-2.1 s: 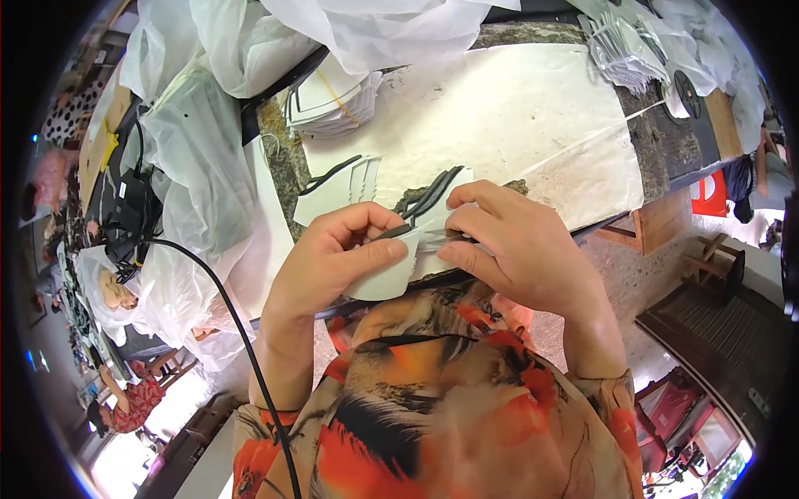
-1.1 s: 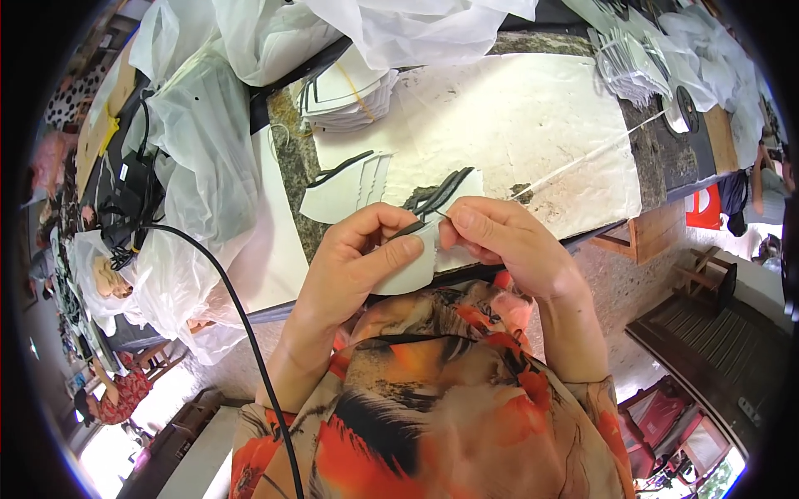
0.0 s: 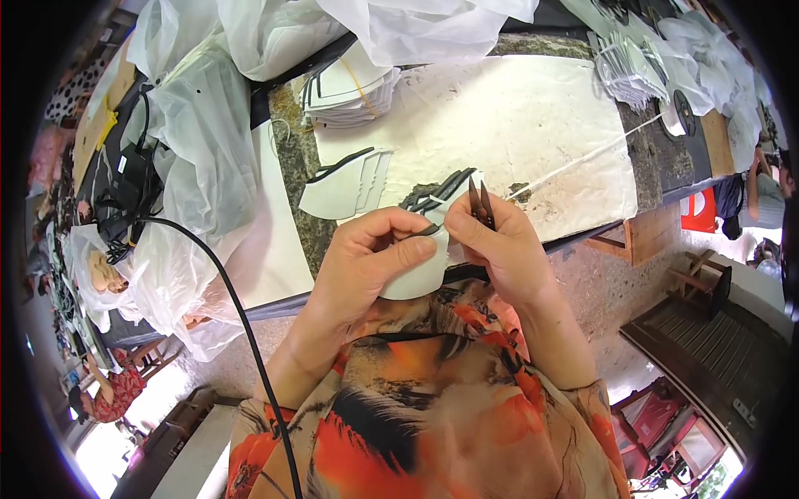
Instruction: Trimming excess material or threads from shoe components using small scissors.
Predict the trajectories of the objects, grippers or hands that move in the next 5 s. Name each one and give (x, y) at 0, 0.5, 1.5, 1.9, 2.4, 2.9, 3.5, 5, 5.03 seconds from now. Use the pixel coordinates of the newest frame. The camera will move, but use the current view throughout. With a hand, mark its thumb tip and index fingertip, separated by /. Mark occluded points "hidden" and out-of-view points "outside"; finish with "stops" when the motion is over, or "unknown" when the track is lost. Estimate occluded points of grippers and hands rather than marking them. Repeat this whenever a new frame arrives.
small metal thread snips: (482, 206) (511, 197) (471, 228) (467, 232) (464, 231) (467, 231) (459, 230) (468, 228) (466, 228)
white shoe panel with black trim: (418, 268) (439, 239) (425, 245) (420, 251) (418, 250) (416, 251) (412, 251) (402, 253) (401, 252)
left hand: (428, 241)/(429, 233) (394, 238)/(388, 193) (413, 237)/(403, 219) (416, 230)/(407, 219) (408, 229)/(405, 218) (407, 224)/(404, 215) (402, 231)/(399, 219) (391, 216)/(390, 221) (390, 215)/(390, 222)
right hand: (447, 214)/(454, 230) (475, 203)/(480, 212) (441, 237)/(452, 219) (441, 239)/(450, 226) (438, 241)/(447, 223) (438, 246)/(444, 226) (439, 238)/(440, 221) (442, 245)/(442, 240) (441, 244)/(440, 239)

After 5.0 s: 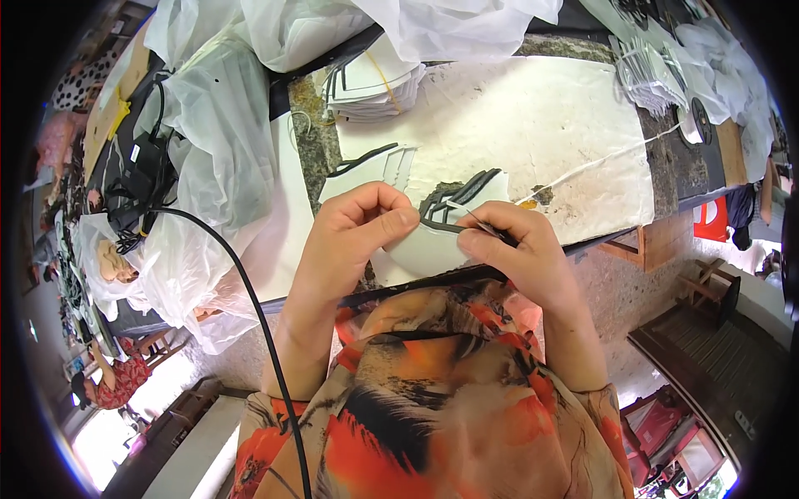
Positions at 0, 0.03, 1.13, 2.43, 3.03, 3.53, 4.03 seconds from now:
small metal thread snips: (489, 228) (487, 228) (457, 297) (448, 176) (465, 192) (489, 175) (479, 162)
white shoe panel with black trim: (422, 251) (421, 251) hidden (387, 200) (413, 232) (422, 234) (428, 212)
left hand: (412, 213)/(411, 218) (411, 213)/(410, 219) (443, 255)/(447, 251) (364, 212)/(360, 188) (380, 231)/(399, 217) (440, 276)/(432, 190) (445, 246)/(432, 172)
right hand: (463, 245)/(462, 239) (461, 243)/(460, 238) (461, 295)/(444, 282) (426, 188)/(422, 177) (447, 225)/(449, 237) (457, 185)/(454, 202) (445, 167)/(440, 186)

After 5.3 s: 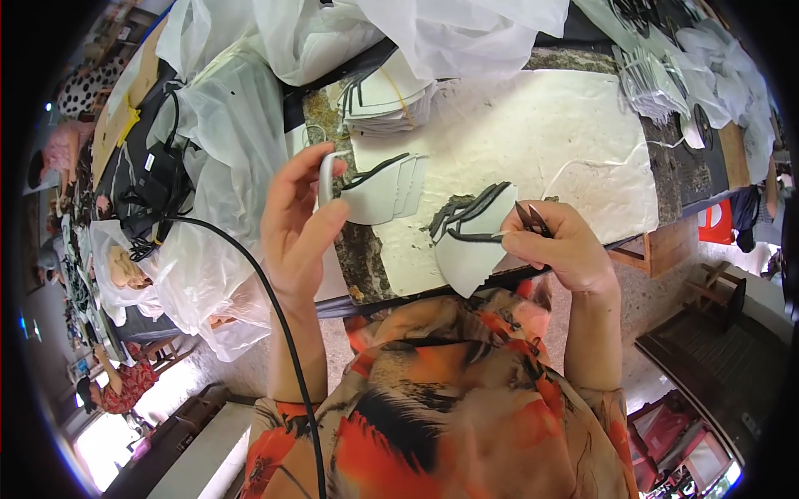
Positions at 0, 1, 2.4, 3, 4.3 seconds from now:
small metal thread snips: (533, 221) (511, 242) (462, 236) (491, 225) (516, 192)
white shoe panel with black trim: (328, 181) (368, 191) stops
white shoe panel with black trim: (471, 259) (469, 242) (465, 249) (471, 249) (488, 236)
left hand: (338, 211)/(319, 148) (447, 271)/(447, 258) (440, 269)/(448, 249) (440, 262)/(455, 234) (459, 261)/(480, 223)
right hand: (502, 238)/(508, 246) (485, 254)/(487, 247) (457, 243)/(467, 231) (492, 228)/(494, 224) (513, 198)/(522, 194)

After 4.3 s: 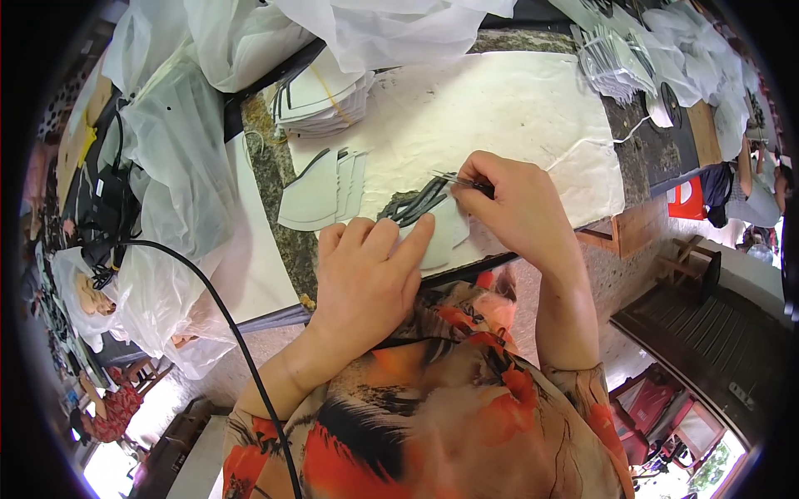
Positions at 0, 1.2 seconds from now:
small metal thread snips: (467, 183) (477, 210)
left hand: (410, 261)/(428, 220) (424, 254)/(411, 220)
right hand: (464, 190)/(474, 186) (453, 223)/(456, 215)

